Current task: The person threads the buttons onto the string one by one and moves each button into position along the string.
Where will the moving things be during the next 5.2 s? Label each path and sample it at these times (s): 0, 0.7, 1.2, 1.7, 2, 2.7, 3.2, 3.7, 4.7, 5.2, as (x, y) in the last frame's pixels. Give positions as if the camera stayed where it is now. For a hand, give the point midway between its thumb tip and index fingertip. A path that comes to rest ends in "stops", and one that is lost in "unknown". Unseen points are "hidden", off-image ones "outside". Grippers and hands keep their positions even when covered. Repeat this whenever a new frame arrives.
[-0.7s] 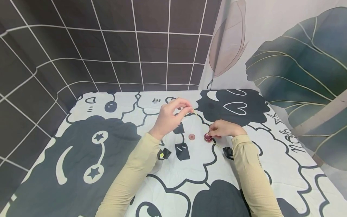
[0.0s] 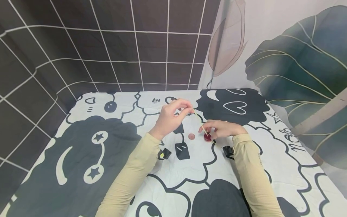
thin yellow string: (203, 127) (204, 127) (204, 127) (205, 128) (205, 128) (208, 128) (210, 128) stops
left hand: (194, 109) (194, 110) (195, 110) (196, 111) (198, 112) (199, 114) (198, 126) (200, 140) (195, 140) (195, 133)
right hand: (210, 136) (212, 140) (211, 141) (205, 121) (201, 111) (201, 115) (204, 115) (203, 117) (202, 119) (203, 120)

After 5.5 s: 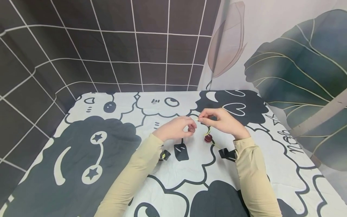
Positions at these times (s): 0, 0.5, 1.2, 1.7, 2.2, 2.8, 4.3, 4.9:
pink button: (191, 129) (193, 123) (194, 119) (195, 119) (195, 119) (196, 118) (198, 118) (200, 130)
thin yellow string: (209, 131) (209, 132) (208, 134) (208, 134) (208, 134) (208, 133) (208, 130) (203, 127)
left hand: (196, 132) (199, 126) (198, 121) (198, 119) (198, 120) (199, 120) (197, 118) (196, 116)
right hand: (202, 121) (203, 121) (205, 120) (203, 121) (203, 123) (201, 122) (203, 119) (205, 131)

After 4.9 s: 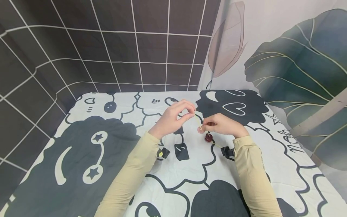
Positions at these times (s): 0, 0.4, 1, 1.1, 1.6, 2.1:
pink button: (201, 130) (203, 132) (208, 136) stops
right hand: (205, 130) (208, 133) (214, 136) (215, 136) (211, 135) (209, 138)

